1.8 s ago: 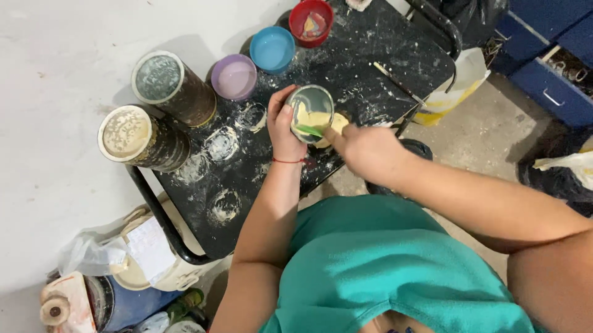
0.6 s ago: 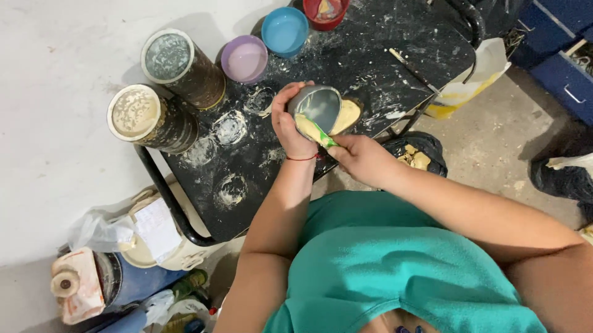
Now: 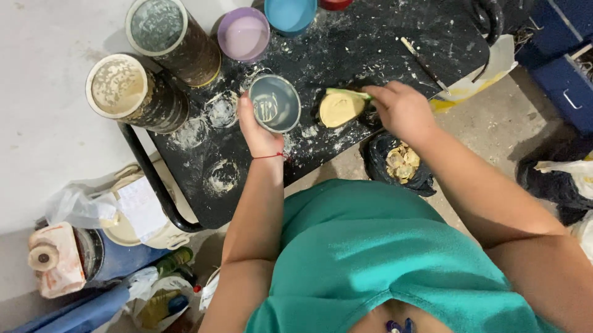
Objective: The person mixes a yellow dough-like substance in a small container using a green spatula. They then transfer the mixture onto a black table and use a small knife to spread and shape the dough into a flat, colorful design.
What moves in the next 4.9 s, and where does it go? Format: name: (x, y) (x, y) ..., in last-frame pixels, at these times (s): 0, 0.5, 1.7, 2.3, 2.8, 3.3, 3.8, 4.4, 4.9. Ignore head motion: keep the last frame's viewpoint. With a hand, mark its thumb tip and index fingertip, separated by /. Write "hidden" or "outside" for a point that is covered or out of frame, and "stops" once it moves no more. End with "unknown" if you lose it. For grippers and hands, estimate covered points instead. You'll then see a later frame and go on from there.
gray mixing cup: (274, 104) (301, 96) (276, 99) (294, 110) (300, 103) (277, 110) (259, 128) (237, 121) (240, 122)
green spatula: (354, 93) (353, 95) (359, 93) (354, 106) (325, 142) (357, 100) (321, 124) (247, 82) (227, 112)
left hand: (243, 98)/(252, 90) (275, 84)/(287, 80) (241, 98)/(258, 85) (268, 95)/(282, 87) (295, 108)/(283, 82) (251, 106)/(254, 95) (229, 122)/(242, 112) (232, 141)/(226, 132) (234, 141)/(228, 131)
right hand: (372, 101)/(365, 90) (375, 99)/(362, 91) (372, 106)/(369, 93) (373, 109)/(366, 103) (342, 152)/(333, 150) (371, 111)/(371, 99) (343, 126)/(332, 121) (258, 103)/(261, 96) (241, 137)/(235, 135)

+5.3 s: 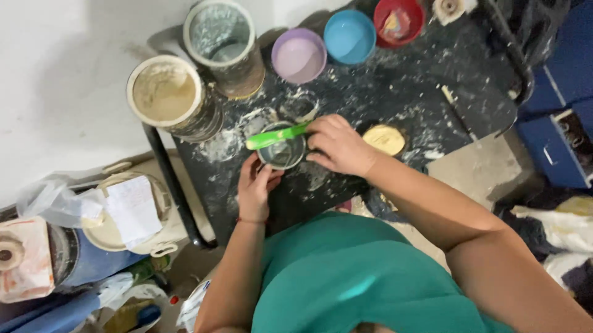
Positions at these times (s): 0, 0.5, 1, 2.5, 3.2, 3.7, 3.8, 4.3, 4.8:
pink and blue dental model: (397, 23) (385, 39) (393, 28) (517, 19) outside (496, 270) (488, 257) (510, 154) (378, 142)
left hand: (267, 165)/(259, 154) (278, 212)/(284, 208) (302, 230)/(318, 219) (293, 256)/(313, 241) (292, 301)/(310, 289) (364, 253)/(363, 251) (388, 222)/(372, 201) (389, 161)/(379, 114) (382, 168)/(370, 120)
right hand: (302, 158)/(311, 147) (398, 37)/(379, 36) (403, 31)/(399, 21) (525, 19)/(538, 15) outside (501, 269)/(506, 275) (495, 261)/(501, 260) (509, 161)/(509, 158) (384, 143)/(379, 128)

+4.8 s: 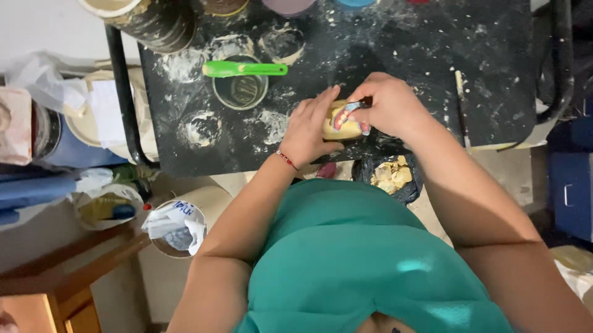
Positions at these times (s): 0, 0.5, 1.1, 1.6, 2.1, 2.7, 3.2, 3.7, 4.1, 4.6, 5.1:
left hand: (343, 146)/(339, 86) (331, 150)/(320, 112) (333, 148)/(331, 117) (333, 146)/(331, 117) (333, 150)/(322, 114) (334, 149)/(332, 118) (333, 146)/(332, 117) (334, 165)/(302, 112) (345, 163)/(313, 67) (342, 151)/(327, 93) (310, 128)/(312, 85)
right hand: (351, 119)/(353, 99) (344, 111)/(351, 86) (361, 124)/(357, 114) (362, 123)/(356, 114) (372, 115)/(366, 106) (359, 124)/(355, 115) (357, 125)/(353, 114) (386, 103)/(378, 93) (391, 123)/(386, 116) (378, 72)/(363, 66) (375, 110)/(376, 86)

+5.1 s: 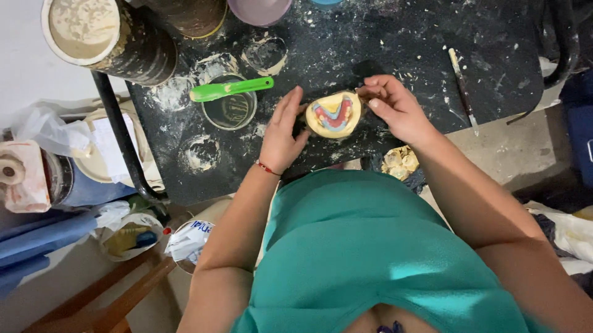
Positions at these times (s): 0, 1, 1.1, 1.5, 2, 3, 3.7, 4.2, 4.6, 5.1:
small knife with dark handle: (462, 89) (462, 89) (462, 89) (462, 89) (462, 89) (462, 89) (462, 89) (463, 80) (428, 105) (386, 115)
left hand: (307, 132)/(301, 90) (303, 134)/(323, 115) (303, 134)/(322, 114) (305, 135)/(326, 117) (304, 134)/(326, 120) (302, 133)/(316, 108) (303, 132)/(323, 115) (301, 130)/(316, 108) (303, 131)/(316, 107) (310, 135)/(325, 114)
right hand: (370, 103)/(366, 79) (346, 110)/(348, 99) (346, 110)/(349, 98) (345, 111)/(350, 96) (344, 113)/(348, 96) (356, 102)/(358, 92) (344, 112)/(349, 98) (454, 79)/(473, 62) (423, 113)/(425, 102) (382, 119)/(380, 115)

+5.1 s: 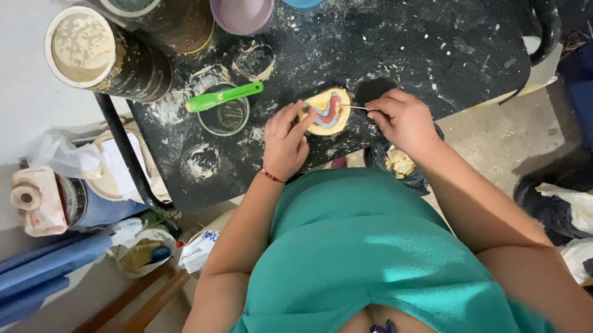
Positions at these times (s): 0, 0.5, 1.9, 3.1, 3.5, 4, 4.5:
small knife with dark handle: (374, 109) (367, 137) (274, 121) (355, 151) (335, 161) (240, 137) (345, 130)
left hand: (303, 135)/(315, 113) (301, 139)/(311, 116) (253, 133)/(216, 74) (333, 142)/(327, 98) (315, 156)/(309, 105) (250, 139)/(220, 78) (270, 144)/(238, 93)
right hand: (371, 113)/(368, 109) (360, 137)/(361, 132) (293, 121)/(292, 113) (355, 156)/(357, 145) (340, 159)/(340, 151) (247, 141)/(248, 129) (351, 129)/(353, 114)

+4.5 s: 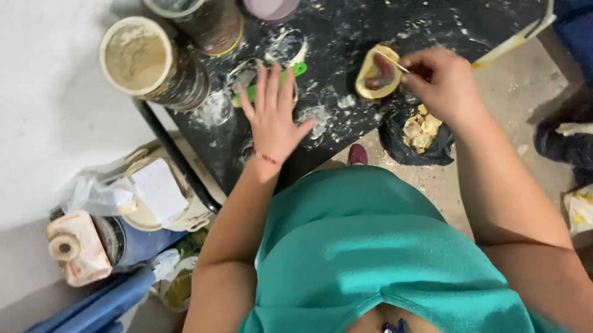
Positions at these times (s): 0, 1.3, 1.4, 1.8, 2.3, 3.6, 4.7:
small knife with dark handle: (409, 72) (401, 98) (401, 98) (400, 99) (406, 89) (410, 93) (409, 93)
left hand: (321, 118)/(289, 70) (343, 139)/(346, 117) stops
right hand: (405, 78)/(405, 63) (400, 99)/(400, 93) (402, 99)/(401, 94) (400, 99)/(399, 95) (407, 92)/(405, 89) (410, 99)/(410, 89) (409, 98)/(408, 89)

